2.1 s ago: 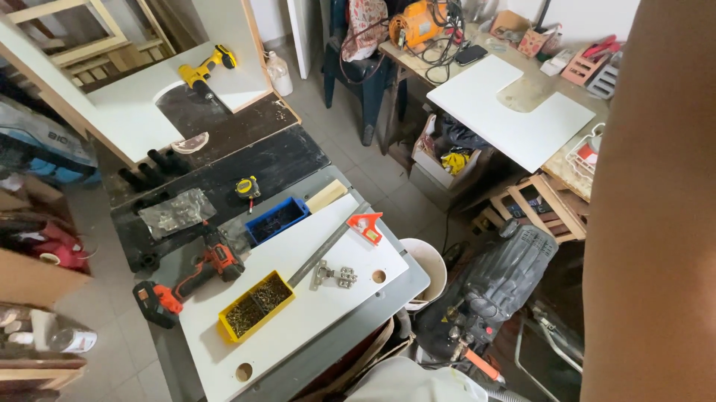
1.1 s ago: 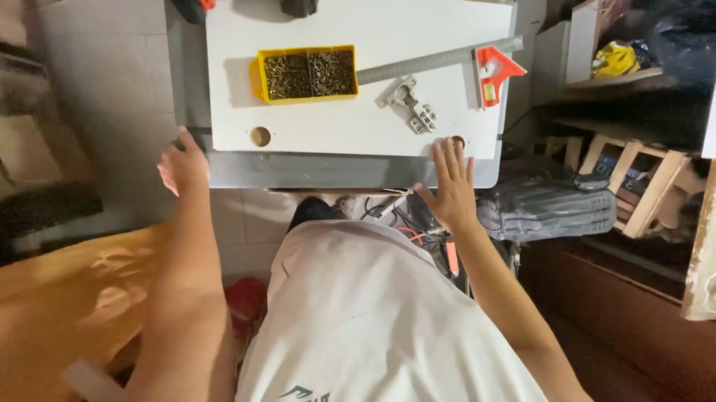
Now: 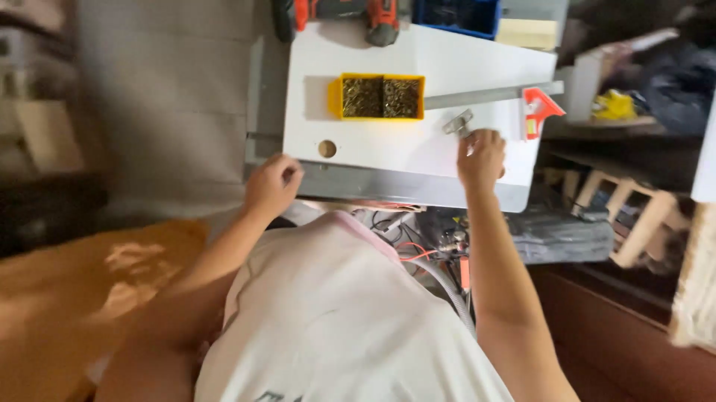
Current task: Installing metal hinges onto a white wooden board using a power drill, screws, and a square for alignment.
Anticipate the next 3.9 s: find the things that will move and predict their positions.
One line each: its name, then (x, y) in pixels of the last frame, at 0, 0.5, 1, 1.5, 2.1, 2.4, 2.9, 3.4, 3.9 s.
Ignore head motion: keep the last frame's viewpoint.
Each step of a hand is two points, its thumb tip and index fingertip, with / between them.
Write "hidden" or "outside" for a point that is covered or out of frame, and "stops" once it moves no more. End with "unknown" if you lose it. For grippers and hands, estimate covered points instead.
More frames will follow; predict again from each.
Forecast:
metal cabinet hinge: (462, 128) (324, 165) (325, 163) (318, 167) (321, 169) (323, 167) (327, 156) (330, 161) (332, 162)
left hand: (303, 174)/(301, 172) (301, 167)/(309, 152) (322, 152)/(324, 145) (318, 146)/(322, 147) (309, 147)/(323, 142) (290, 157)/(292, 151) (197, 139)/(201, 138) (169, 144)/(176, 144) (187, 8)/(189, 18)
right hand: (461, 144)/(472, 141) (322, 180)/(338, 183) (327, 162)/(325, 176) (321, 181)/(325, 147) (328, 173)/(325, 145) (328, 175)/(326, 147) (317, 171)/(322, 143) (316, 172)/(331, 149) (278, 162)/(291, 159)

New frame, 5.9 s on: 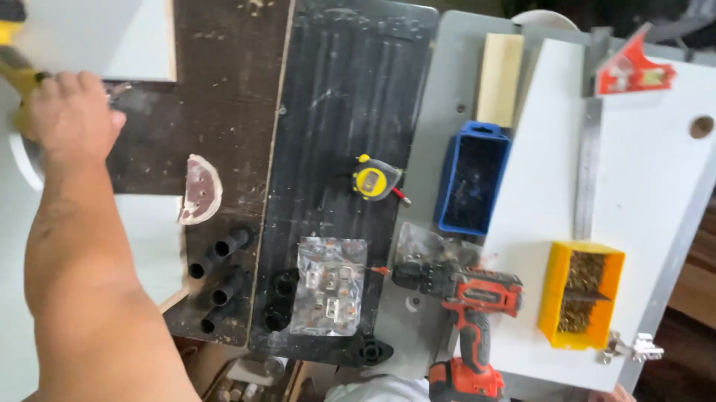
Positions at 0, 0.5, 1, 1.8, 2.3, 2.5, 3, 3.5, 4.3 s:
yellow cordless drill: (16, 69) (19, 101) outside outside outside outside outside outside outside
left hand: (127, 116)/(93, 91) (122, 111)/(38, 92) outside outside outside outside outside outside outside

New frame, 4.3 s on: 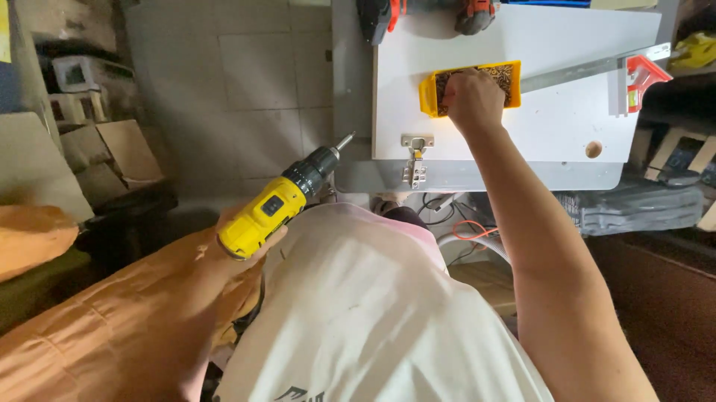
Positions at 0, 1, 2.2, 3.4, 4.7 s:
yellow cordless drill: (275, 205) (328, 222) (431, 150) (434, 143) (392, 158)
left hand: (285, 231)/(270, 209) (342, 238)/(329, 239) (416, 165)/(395, 181) (420, 152)/(400, 166) (383, 200)/(373, 192)
right hand: (447, 103)/(448, 98) (444, 133)/(448, 126) (414, 134)/(418, 131) (416, 137)/(417, 139) (451, 95)/(444, 93)

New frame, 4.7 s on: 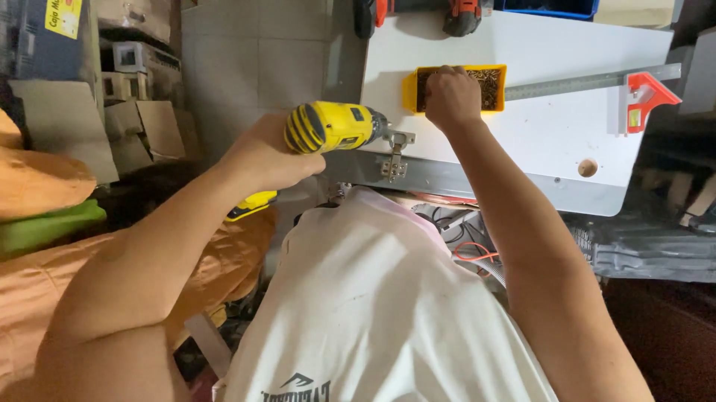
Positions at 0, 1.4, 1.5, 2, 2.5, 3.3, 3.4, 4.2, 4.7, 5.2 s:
yellow cordless drill: (331, 127) (362, 147) (387, 138) (431, 126) (438, 129) (432, 118) (432, 121) stops
left hand: (315, 164)/(313, 159) (363, 173)/(339, 166) (383, 161)/(358, 156) (409, 145)/(392, 139) (427, 141)/(399, 139) (423, 127)/(391, 143) (421, 128)/(392, 141) (429, 137)/(397, 137) (429, 134)/(397, 133) (425, 132)/(398, 132)
right hand: (438, 96)/(432, 94) (416, 139)/(417, 136) (417, 135)/(414, 134) (424, 134)/(425, 134) (422, 134)/(425, 134) (416, 133)/(423, 135) stops

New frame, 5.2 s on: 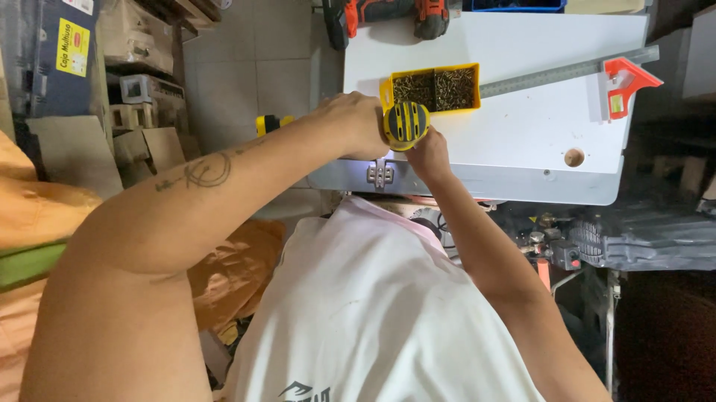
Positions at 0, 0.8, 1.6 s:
yellow cordless drill: (404, 124) (298, 167) (277, 182)
yellow bin of screws: (433, 90) (423, 78) (433, 76)
left hand: (394, 131)/(372, 135) (294, 198)/(286, 186) (299, 206)/(293, 210)
right hand: (399, 139)/(410, 137) (424, 104)/(412, 62) (598, 99)/(628, 76)

